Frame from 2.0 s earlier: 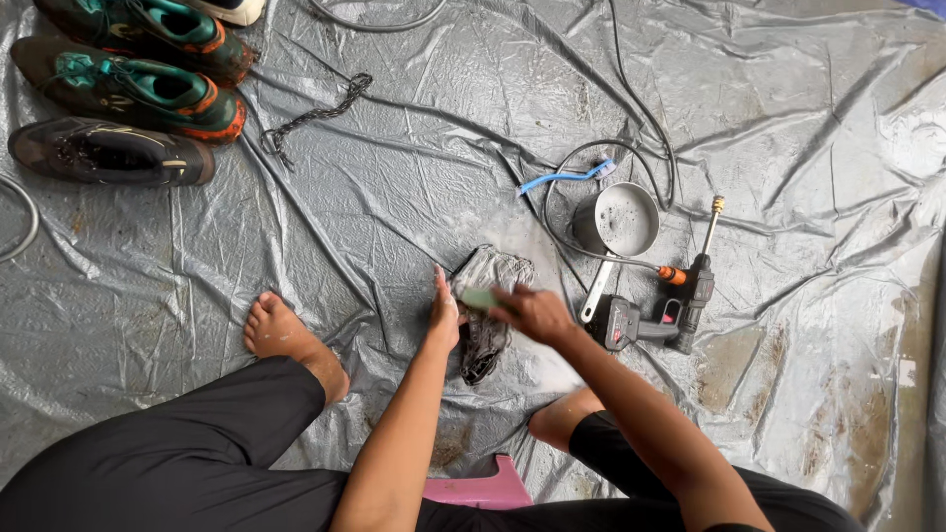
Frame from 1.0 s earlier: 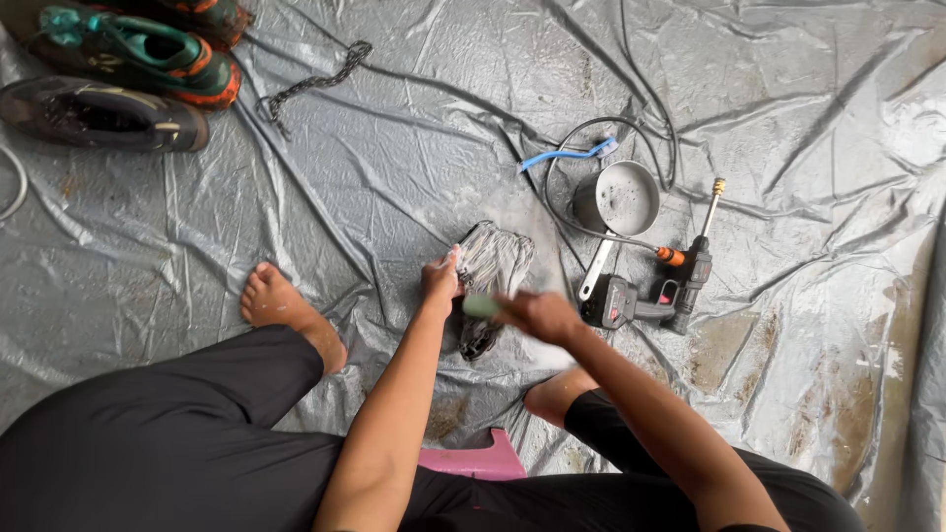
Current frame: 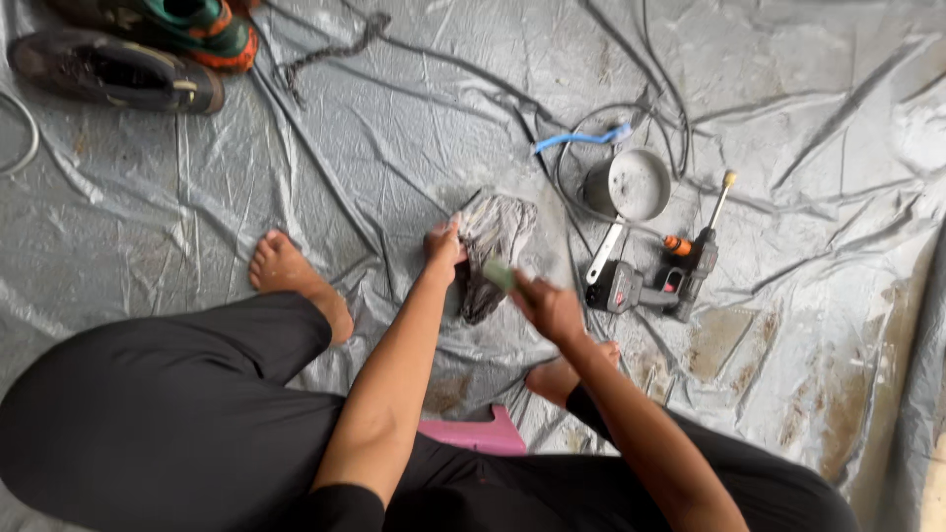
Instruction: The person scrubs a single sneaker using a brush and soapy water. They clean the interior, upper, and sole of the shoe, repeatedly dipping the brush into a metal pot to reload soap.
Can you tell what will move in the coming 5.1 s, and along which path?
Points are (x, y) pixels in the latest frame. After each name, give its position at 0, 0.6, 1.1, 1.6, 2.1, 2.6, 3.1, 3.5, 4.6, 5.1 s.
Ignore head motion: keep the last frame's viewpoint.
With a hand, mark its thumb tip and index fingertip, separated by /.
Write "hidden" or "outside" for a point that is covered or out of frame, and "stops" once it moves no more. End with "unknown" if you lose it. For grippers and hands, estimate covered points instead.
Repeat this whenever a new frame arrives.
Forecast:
dark soapy sneaker: (492, 251) (496, 253) (522, 232) (509, 233) (523, 226) (510, 223) (484, 228) (464, 238) (463, 246) (457, 252)
green scrub brush: (501, 276) (646, 193) (572, 179) (542, 216) (523, 239) (524, 228) (546, 221) (503, 245) (462, 258) (493, 263)
left hand: (462, 211)/(454, 227) (495, 202)/(480, 208) (534, 203)/(527, 190) (519, 268)/(508, 230) (526, 267)/(509, 228) (516, 257)/(486, 216) (485, 218)/(457, 204) (483, 226)/(447, 202) (461, 227)/(446, 235) (451, 233)/(429, 241)
right hand: (511, 300)/(508, 280) (628, 209)/(649, 199) (581, 203)/(577, 192) (540, 244)/(550, 226) (523, 267)/(533, 247) (517, 257)/(531, 243) (553, 252)/(551, 239) (506, 267)/(510, 258) (457, 282)/(465, 279) (483, 282)/(485, 286)

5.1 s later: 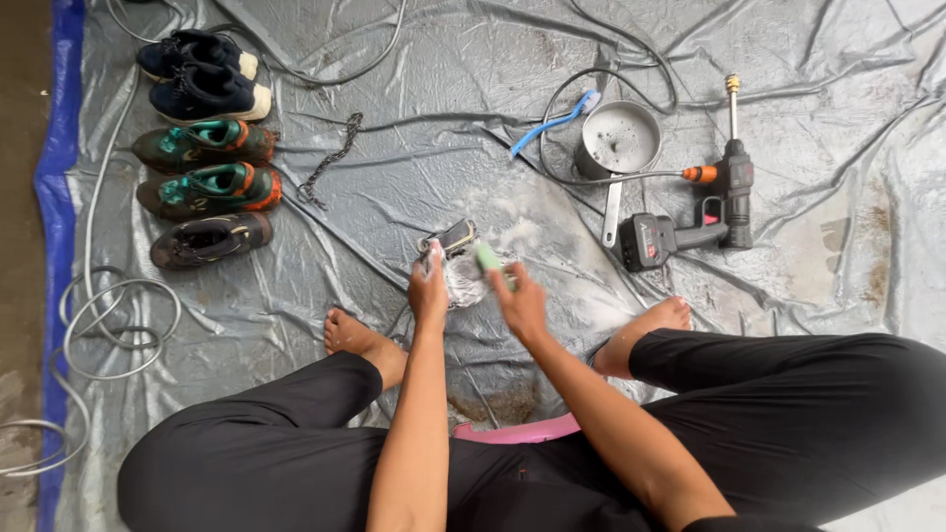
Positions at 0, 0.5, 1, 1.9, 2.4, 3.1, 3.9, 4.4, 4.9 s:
dark soapy sneaker: (457, 265) (471, 259) (471, 266) (465, 276) (463, 261) (462, 258) (459, 265) (485, 238) (492, 231)
green scrub brush: (489, 262) (456, 263) (497, 238) (489, 246) (466, 251) (467, 275) (528, 247) (606, 158) (612, 141)
left hand: (439, 250)/(435, 265) (444, 272)/(434, 254) (444, 268)/(449, 259) (453, 268)/(449, 271) (439, 267)/(446, 257) (430, 248)/(427, 272) (446, 264)/(422, 284) (479, 279)/(453, 251) (503, 228)/(498, 252)
right hand: (483, 280)/(494, 284) (458, 285)/(467, 269) (496, 257)/(507, 259) (486, 261)/(496, 262) (465, 270)/(471, 272) (460, 299)/(473, 289) (516, 268)/(534, 267) (586, 174)/(610, 175) (603, 160)/(613, 157)

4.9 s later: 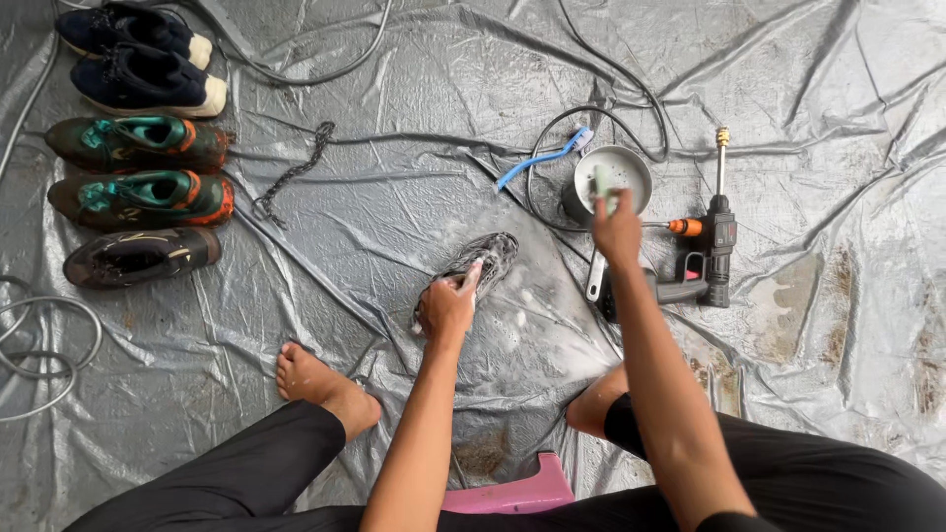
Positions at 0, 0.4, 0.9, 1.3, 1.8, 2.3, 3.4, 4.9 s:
green scrub brush: (603, 186) (461, 278) (461, 288) (476, 270) (461, 289) (481, 269) (468, 274) (452, 288)
left hand: (484, 275)/(477, 297) (447, 298)/(443, 287) (461, 306)/(458, 287) (467, 310)/(463, 287) (461, 308)/(456, 288) (455, 304)/(446, 298) (438, 276)/(447, 266) (471, 284)/(468, 272)
right hand: (592, 206)/(602, 201) (462, 301)/(463, 287) (458, 315)/(457, 300) (467, 298)/(469, 281) (463, 311)/(464, 298) (475, 289)/(479, 279) (464, 291)/(467, 276) (447, 311)/(452, 289)

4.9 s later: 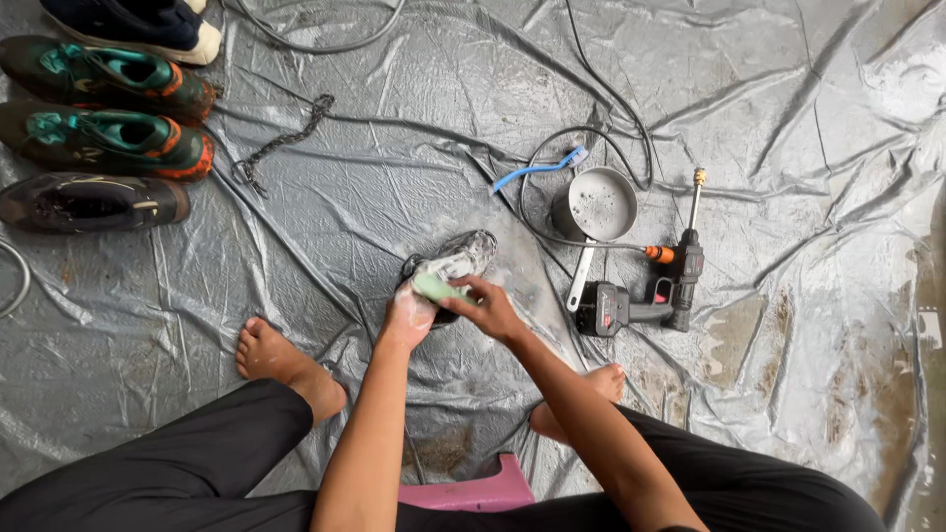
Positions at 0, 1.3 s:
green scrub brush: (435, 288) (602, 221)
left hand: (462, 286)/(459, 275) (440, 268)/(434, 268)
right hand: (435, 310)/(442, 289) (643, 292)/(643, 316)

